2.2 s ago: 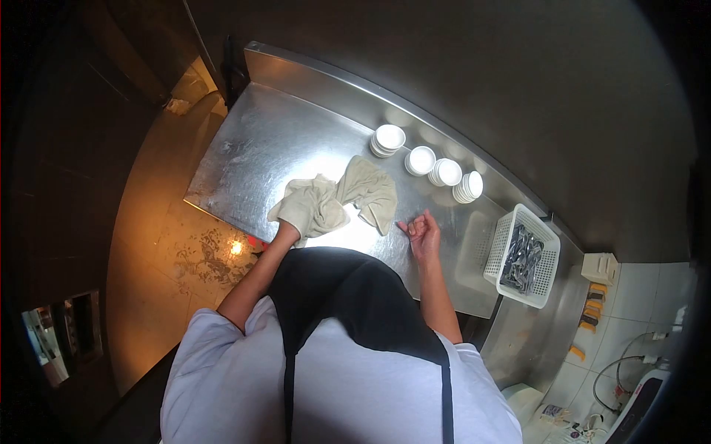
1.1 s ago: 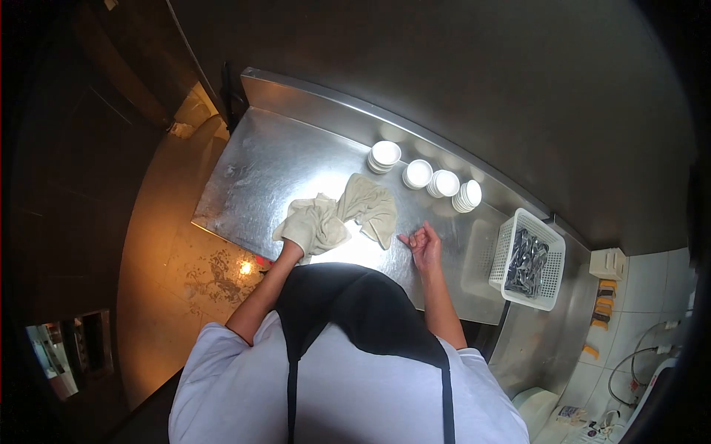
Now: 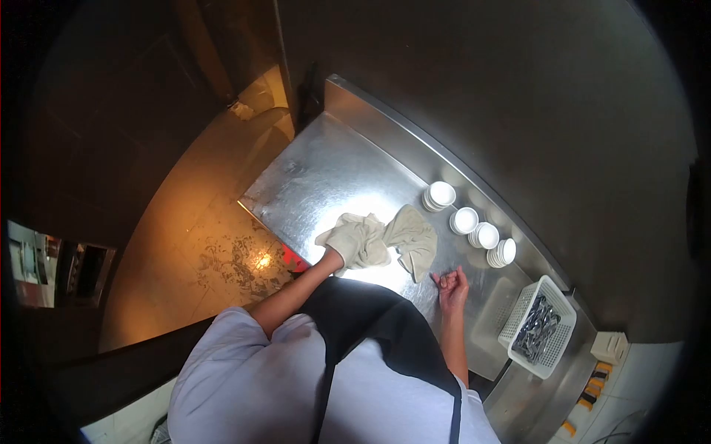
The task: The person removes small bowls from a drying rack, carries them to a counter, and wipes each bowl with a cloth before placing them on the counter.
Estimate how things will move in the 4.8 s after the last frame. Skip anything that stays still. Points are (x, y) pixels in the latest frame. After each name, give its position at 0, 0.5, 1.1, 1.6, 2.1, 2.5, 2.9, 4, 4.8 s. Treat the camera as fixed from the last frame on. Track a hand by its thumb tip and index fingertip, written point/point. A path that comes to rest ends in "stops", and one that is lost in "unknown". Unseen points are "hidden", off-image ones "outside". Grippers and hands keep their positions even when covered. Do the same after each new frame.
beige cloth: (379, 236) (380, 239) (397, 272) (372, 219) (383, 241) (376, 237) (383, 238) (375, 227) (384, 232)
small white bowl: (465, 220) (465, 220) (465, 220) (465, 220) (465, 220) (463, 219) (459, 221) hidden (384, 209)
left hand: (364, 240)/(363, 234) (363, 237)/(363, 235) (363, 223)/(389, 224) (356, 188)/(369, 164) (399, 239)/(405, 231) (401, 241)/(405, 237) (412, 240)/(418, 226) (381, 211)/(389, 198) (384, 195)/(386, 191)
right hand: (462, 267)/(454, 277) (450, 264)/(448, 281) (450, 269)/(443, 281) (457, 265)/(452, 269) (468, 237)/(474, 237) (469, 219)/(475, 223) (464, 223)/(467, 221) (390, 242)/(392, 215) (422, 232)/(427, 213)

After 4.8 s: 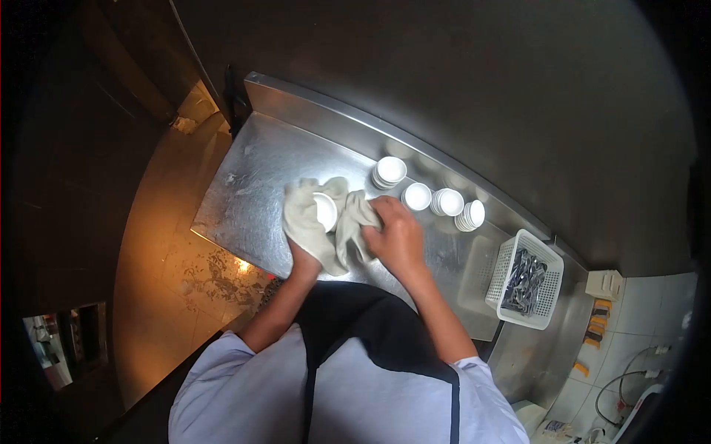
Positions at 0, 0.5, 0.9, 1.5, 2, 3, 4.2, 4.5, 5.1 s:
beige cloth: (329, 235) (345, 233) (326, 229) (313, 237) (333, 238) (319, 237) (325, 243) (336, 231) (338, 234)
small white bowl: (323, 211) (375, 206) (391, 168) (391, 168) (391, 168) (391, 168) (391, 168) hidden hidden
small white bowl: (418, 196) (418, 196) (418, 196) (419, 204) (371, 218) hidden (353, 219) (389, 170) (390, 167)
left hand: (319, 197)/(321, 190) (356, 216)/(353, 218) (354, 231)/(348, 205) (341, 233)/(341, 229) (370, 223)/(371, 213) (336, 212)/(344, 207) (344, 214)/(336, 211) (334, 220)/(323, 212) (317, 206)/(330, 223)
right hand: (370, 226)/(370, 205) (387, 205)/(387, 199) (422, 188)/(430, 178) (430, 198)/(435, 200) (391, 204)/(394, 200) (343, 228)/(348, 215) (369, 213)/(372, 206) (401, 177)/(405, 172) (403, 213)/(422, 194)

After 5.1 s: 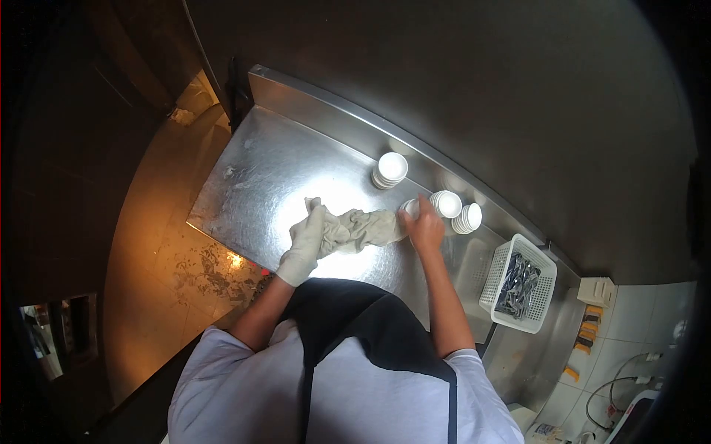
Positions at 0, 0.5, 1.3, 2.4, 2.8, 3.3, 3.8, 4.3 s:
small white bowl: (412, 210) (328, 224) hidden (393, 169) stops
left hand: (317, 203)/(329, 221) (328, 199)/(347, 210) (347, 192)/(357, 189) (328, 206)/(326, 201) (329, 199)/(336, 202) (333, 198)/(340, 204) (335, 201)/(340, 204) (335, 198)/(347, 205)
right hand: (402, 213)/(422, 195) (362, 215)/(379, 192) (342, 229)/(344, 211) (401, 181)/(403, 176) (405, 220)/(420, 201) (407, 225)/(423, 205) (405, 226)/(422, 204) (402, 221)/(417, 194)

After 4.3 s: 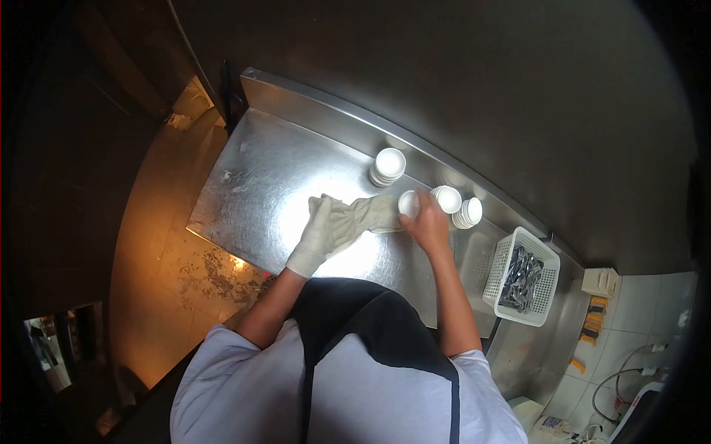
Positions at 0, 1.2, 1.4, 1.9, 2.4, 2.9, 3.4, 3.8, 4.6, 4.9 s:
beige cloth: (337, 228) (326, 237) (328, 245) (319, 243) (333, 235) (331, 235) (335, 239) (306, 230) (331, 235) (316, 228)
small white bowl: (410, 203) hidden hidden (337, 221) (391, 165) stops
small white bowl: hidden (412, 216) (412, 216) (412, 216) (411, 217) (411, 217) (334, 217) (295, 203) (318, 206) (327, 208)
left hand: (332, 199)/(344, 204) (343, 197)/(356, 203) (340, 204)/(352, 213) (326, 206)/(327, 199) (330, 218)/(323, 208) (322, 200)/(327, 210) (324, 196)/(341, 202) (285, 182)/(305, 185) (338, 203)/(360, 210) (321, 199)/(326, 200)
right hand: (401, 218)/(415, 190) (341, 232)/(345, 224) (341, 226)/(349, 216) (362, 219)/(363, 203) (398, 172)/(402, 168) (401, 223)/(420, 204) (370, 219)/(390, 192) (356, 250)/(353, 232) (346, 227)/(353, 213) (362, 215)/(372, 194)

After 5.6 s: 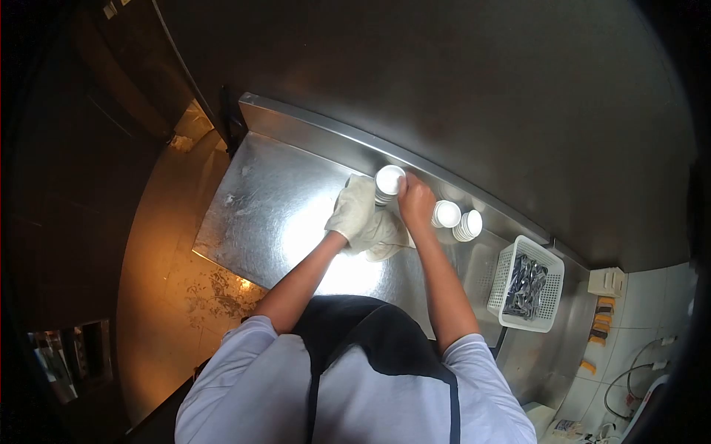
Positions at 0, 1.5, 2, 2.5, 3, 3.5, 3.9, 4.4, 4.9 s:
beige cloth: (364, 222) (362, 279) (338, 283) (382, 298) (361, 284) (379, 281) (363, 307) (395, 294) (360, 285)
small white bowl: hidden (365, 257) (342, 287) (370, 281) (390, 277) (408, 249) (424, 214) stops
small white bowl: (448, 214) (448, 214) (448, 214) (448, 214) (448, 214) (448, 214) (448, 214) (449, 216) (335, 262)
left hand: (367, 194)/(364, 190) (353, 220)/(375, 226) (301, 255)/(328, 246) (405, 268)/(411, 263) (370, 252)/(375, 252) (383, 258)/(385, 267) (357, 284)/(360, 282) (413, 280)/(412, 278) (324, 246)/(347, 250)
right hand: (401, 178)/(406, 181) (405, 242)/(406, 226) (403, 279)/(404, 268) (384, 285)/(384, 275) (397, 258)/(404, 247) (410, 244)/(407, 245) (424, 230)/(428, 220) (453, 231)/(453, 226) (395, 274)/(402, 255)

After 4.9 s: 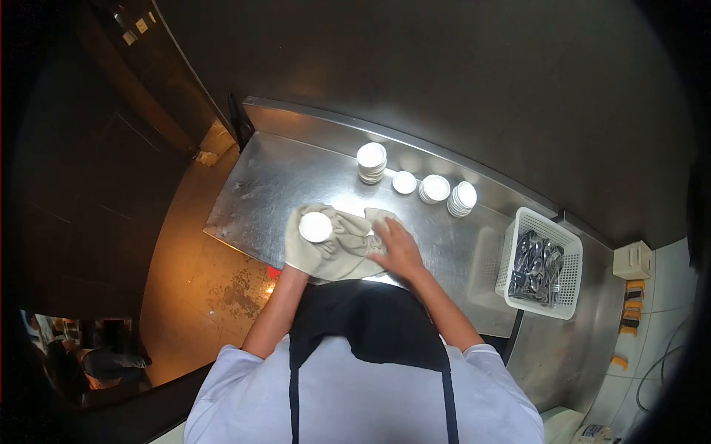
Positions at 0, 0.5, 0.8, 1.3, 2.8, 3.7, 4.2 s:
beige cloth: (339, 248) (329, 238) (329, 240) (340, 248) (323, 238) (338, 233) (314, 242)
small white bowl: (315, 226) (328, 228) (335, 230) (346, 231) (397, 178) stops
small white bowl: (437, 188) (437, 188) (437, 188) (437, 188) (437, 188) (373, 203) (293, 227)
left hand: (301, 206)/(321, 208) (318, 203)/(346, 203) (332, 208)/(351, 210) (335, 215)/(339, 216) (296, 216)/(309, 201) (338, 210)/(346, 208) (287, 207)/(296, 209)
right hand: (378, 241)/(383, 221) (347, 242)/(339, 227) (339, 246)/(346, 235) (368, 232)/(373, 220) (407, 186)/(403, 189) (392, 208)/(393, 201) (368, 259)/(366, 245)

